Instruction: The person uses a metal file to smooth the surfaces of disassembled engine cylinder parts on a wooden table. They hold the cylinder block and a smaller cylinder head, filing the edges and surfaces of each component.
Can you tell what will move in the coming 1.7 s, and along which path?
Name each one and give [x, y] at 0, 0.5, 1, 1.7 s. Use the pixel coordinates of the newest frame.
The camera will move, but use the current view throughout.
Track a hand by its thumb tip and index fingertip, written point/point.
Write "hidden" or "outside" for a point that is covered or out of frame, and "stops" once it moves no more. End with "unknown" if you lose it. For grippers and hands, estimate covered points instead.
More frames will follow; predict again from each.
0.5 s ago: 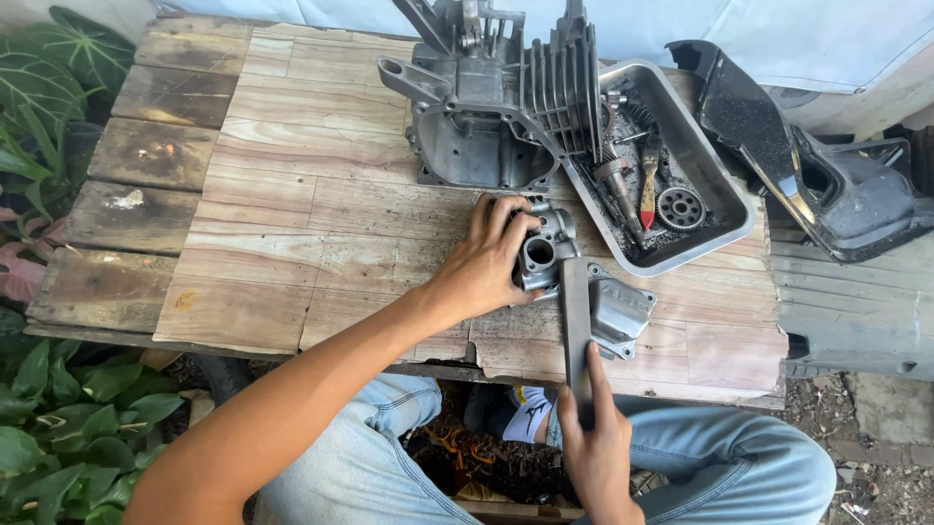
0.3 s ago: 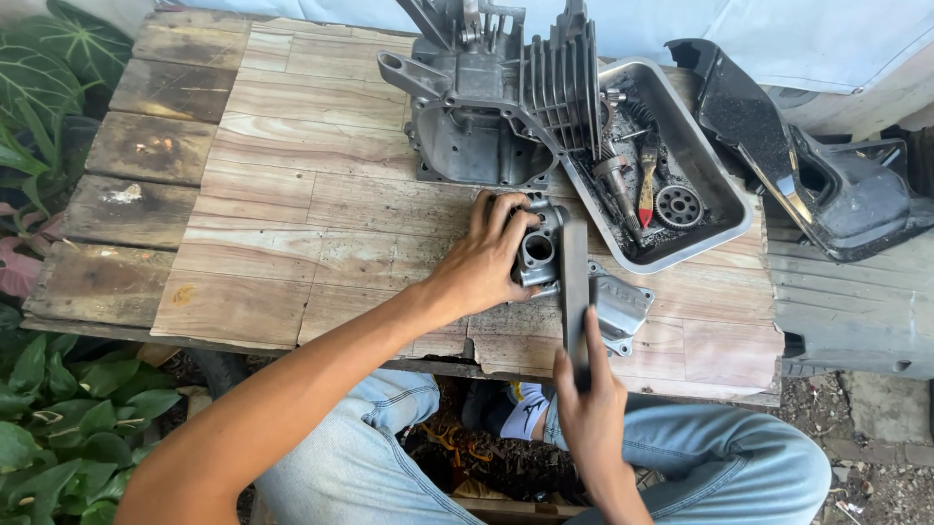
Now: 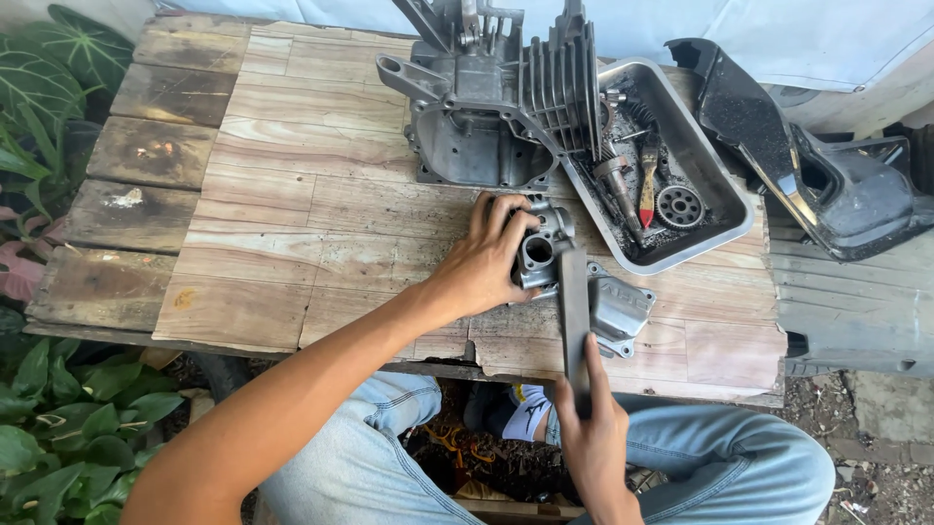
flat metal file: [576, 330] [581, 306] [610, 330] [586, 336]
left hand: [531, 291]/[531, 220] [527, 296]/[531, 221] [524, 299]/[537, 196] [524, 299]/[528, 209]
right hand: [561, 388]/[595, 335] [569, 368]/[599, 314] [603, 391]/[634, 341] [584, 401]/[611, 341]

